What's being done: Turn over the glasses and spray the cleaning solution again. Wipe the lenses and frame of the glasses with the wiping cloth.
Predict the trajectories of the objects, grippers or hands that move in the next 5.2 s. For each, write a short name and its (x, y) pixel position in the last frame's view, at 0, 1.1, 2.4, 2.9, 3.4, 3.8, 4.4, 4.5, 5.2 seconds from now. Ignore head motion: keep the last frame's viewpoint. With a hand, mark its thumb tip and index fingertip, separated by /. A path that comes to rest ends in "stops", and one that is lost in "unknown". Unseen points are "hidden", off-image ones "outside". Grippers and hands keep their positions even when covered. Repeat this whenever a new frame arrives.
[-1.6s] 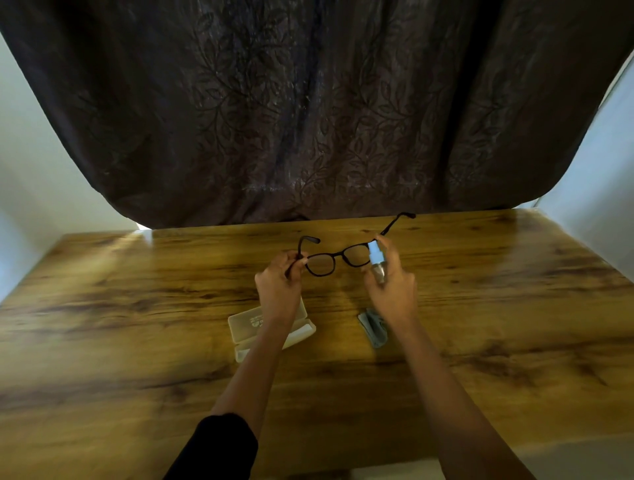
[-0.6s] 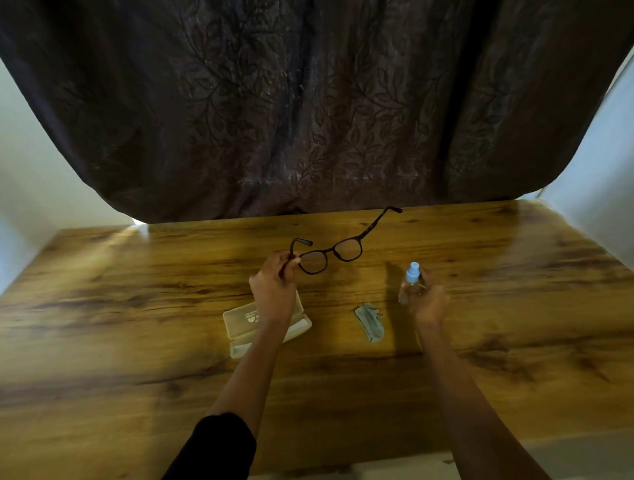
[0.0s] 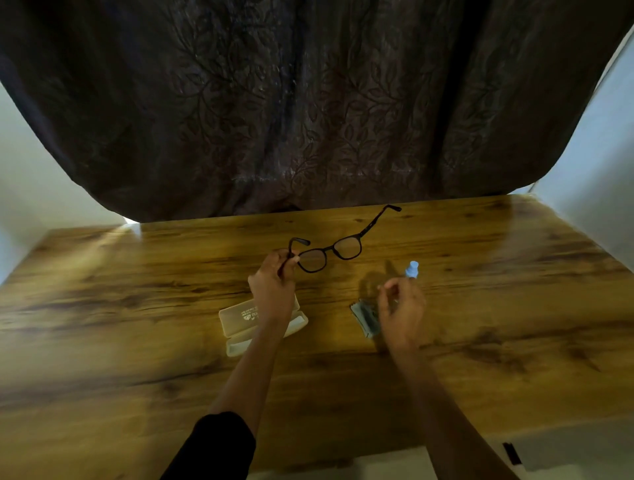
grey-green wiping cloth: (365, 319) (362, 255) (322, 245) (312, 252) (321, 249) (322, 250) (318, 256) (323, 254) (321, 251)
left hand: (296, 256)/(293, 253) (297, 260)/(296, 256) (298, 247)/(299, 243) (295, 249)/(297, 243) (299, 248)/(299, 243) (300, 246)/(301, 242) (297, 248)/(299, 243) stops
right hand: (381, 288)/(384, 287) (356, 257)/(362, 241) (328, 255)/(324, 247) (308, 262)/(306, 255) (328, 255)/(324, 246) (330, 256)/(324, 246) (320, 263)/(314, 257) (329, 257)/(325, 250) (328, 252)/(323, 243)

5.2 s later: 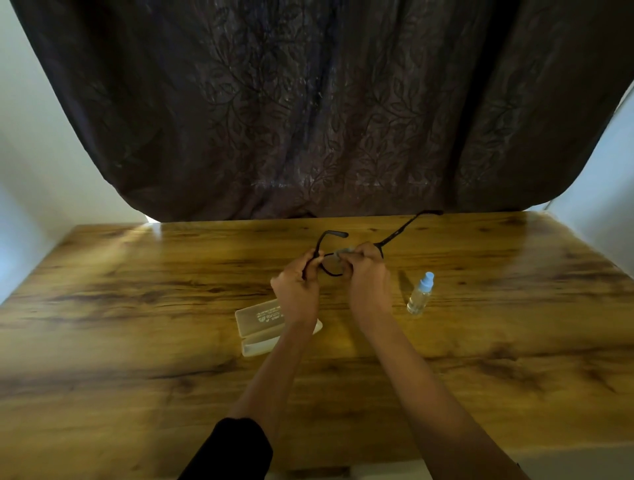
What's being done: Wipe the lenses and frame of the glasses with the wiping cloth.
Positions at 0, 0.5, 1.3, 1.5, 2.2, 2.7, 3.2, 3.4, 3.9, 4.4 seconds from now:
black-framed glasses: (352, 254) (339, 250) (344, 252) (344, 251) (343, 251) (342, 249) (347, 251) (344, 250) (345, 252) (336, 259)
grey-green wiping cloth: (340, 256) (375, 249) (374, 246) (361, 245) (356, 245) (371, 247) (365, 245) (369, 248) (370, 250) (373, 264)
left hand: (315, 254)/(315, 250) (299, 250)/(303, 245) (306, 252)/(314, 249) (305, 248)/(312, 246) (305, 244)/(312, 241) (305, 245)/(311, 240) (310, 247)/(313, 241) (308, 245)/(312, 239) (310, 248)/(313, 241) (309, 242)/(302, 232)
right hand: (347, 258)/(341, 249) (379, 248)/(378, 237) (380, 255)/(375, 243) (361, 256)/(356, 244) (357, 259)/(352, 244) (373, 250)/(372, 241) (367, 258)/(363, 245) (370, 252)/(368, 244) (373, 252)/(372, 243) (381, 255)/(379, 246)

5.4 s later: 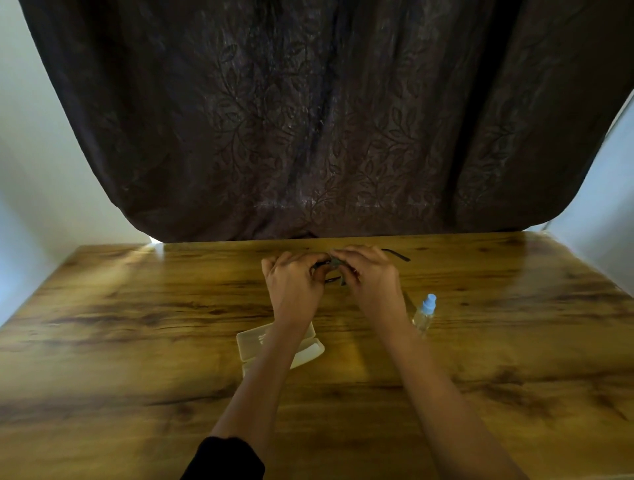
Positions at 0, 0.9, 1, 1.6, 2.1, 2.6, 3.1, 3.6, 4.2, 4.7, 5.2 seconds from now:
black-framed glasses: (327, 269) (328, 271) (330, 270) (322, 270) (317, 272) (317, 272) (320, 275) (314, 269) (318, 298) (328, 291) (333, 283)
grey-green wiping cloth: (337, 265) (381, 267) (374, 264) (370, 265) (364, 269) (348, 269) (341, 273) (382, 275) (383, 302) (373, 278) (375, 279)
left hand: (327, 264)/(327, 256) (321, 266)/(319, 259) (327, 265)/(325, 259) (318, 263)/(318, 259) (313, 265)/(313, 261) (311, 263)/(311, 258) (315, 269)/(317, 264) (302, 259)/(301, 250) (288, 262)/(291, 267) (279, 249)/(276, 248) (352, 282)/(347, 274)
right hand: (340, 268)/(333, 250) (383, 265)/(382, 250) (377, 265)/(374, 250) (376, 264)/(374, 251) (367, 267)/(363, 253) (352, 269)/(348, 254) (348, 274)/(343, 258) (386, 268)/(391, 253) (379, 287)/(368, 283) (368, 259)/(363, 260) (373, 261)/(370, 262)

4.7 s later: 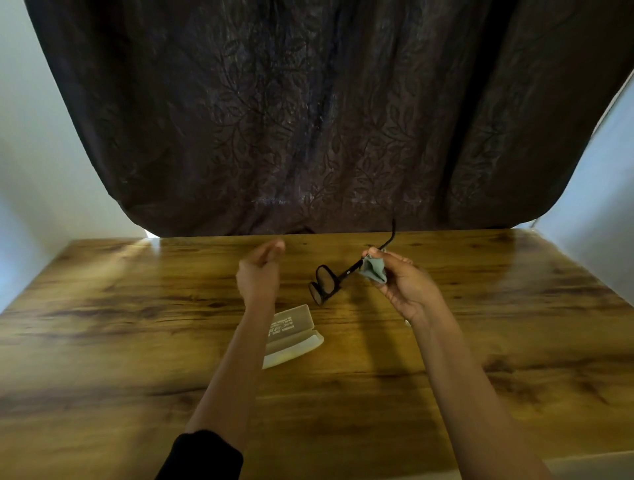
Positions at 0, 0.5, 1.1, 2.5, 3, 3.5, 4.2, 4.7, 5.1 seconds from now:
black-framed glasses: (330, 281) (334, 274) (337, 270) (332, 267) (329, 270) (325, 271) (331, 272) (320, 270) (311, 266)
grey-green wiping cloth: (373, 269) (375, 269) (349, 256) (386, 262) (382, 264) (382, 265) (356, 266) (394, 260) (376, 320)
left hand: (281, 241)/(278, 240) (353, 272)/(348, 266) (340, 260)/(337, 266) (324, 259)/(330, 251) (323, 260)/(327, 253) (324, 259)/(326, 254) (327, 264)/(330, 255) (320, 252)/(322, 245) (309, 245)/(307, 240)
right hand: (368, 251)/(364, 252) (373, 253)/(370, 254) (349, 264)/(339, 245) (387, 257)/(381, 246) (384, 259)/(377, 248) (383, 263)/(376, 251) (359, 268)/(350, 253) (392, 255)/(387, 243) (378, 315)/(382, 309)

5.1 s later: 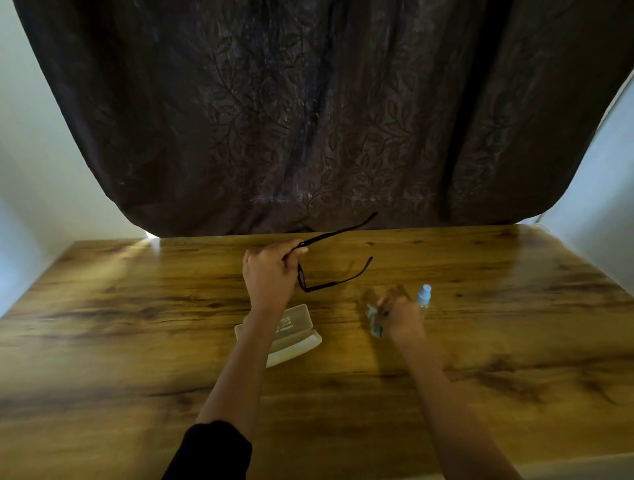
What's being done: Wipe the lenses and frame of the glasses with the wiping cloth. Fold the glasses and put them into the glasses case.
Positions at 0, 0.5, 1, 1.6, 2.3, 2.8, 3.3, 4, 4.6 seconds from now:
black-framed glasses: (307, 265) (319, 265) (332, 262) (338, 260) (347, 260) (337, 264) (335, 264) (325, 276) (327, 279)
grey-green wiping cloth: (374, 320) (381, 346) stops
left hand: (305, 245)/(303, 239) (312, 240)/(305, 232) (301, 235)/(295, 231) (302, 234)/(301, 231) (316, 244)/(322, 234) (298, 245)/(308, 248) (298, 252)/(300, 265) (287, 257)/(289, 271) (236, 307)/(236, 303)
right hand: (377, 314)/(381, 309) (365, 297)/(364, 293) (374, 265)/(381, 256) (374, 262)/(366, 251) (382, 261)/(376, 256) (381, 260)/(373, 252) (374, 260)/(365, 248) (365, 268)/(356, 264) (365, 279)/(360, 275)

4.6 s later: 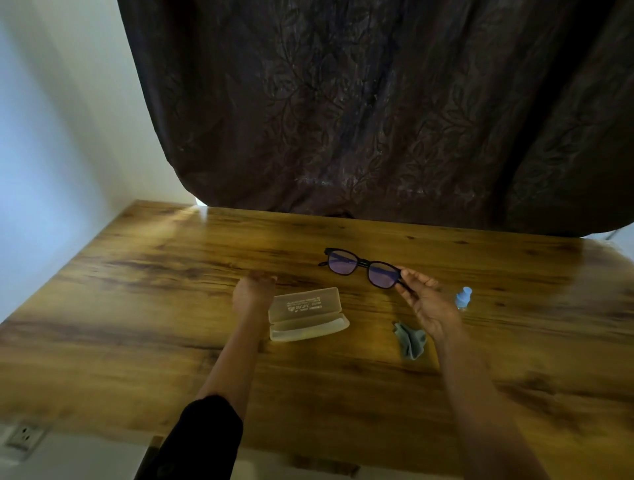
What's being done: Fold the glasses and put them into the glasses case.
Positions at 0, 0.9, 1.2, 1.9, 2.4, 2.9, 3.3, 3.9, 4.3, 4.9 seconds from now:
black-framed glasses: (363, 266) (361, 291) (352, 311) (344, 315) (345, 320) (346, 322) (346, 321) (345, 321) (346, 317) (345, 315)
translucent plastic glasses case: (307, 315) (330, 308) (341, 308) (346, 307) (346, 308) (345, 310) (345, 310) (346, 310) (346, 307) (346, 304)
left hand: (271, 280)/(271, 276) (299, 301)/(299, 294) (307, 294)/(309, 286) (314, 297)/(319, 287) (314, 305)/(318, 290) (314, 315)/(318, 299) (315, 311)/(320, 302) (311, 318)/(314, 303) (313, 313)/(314, 300) (313, 308)/(312, 305)
right hand: (402, 271)/(397, 267) (396, 295)/(389, 289) (386, 310)/(379, 307) (377, 313)/(377, 310) (377, 318)/(378, 314) (378, 325)/(380, 319) (377, 325)/(378, 318) (377, 312)/(380, 316) stops

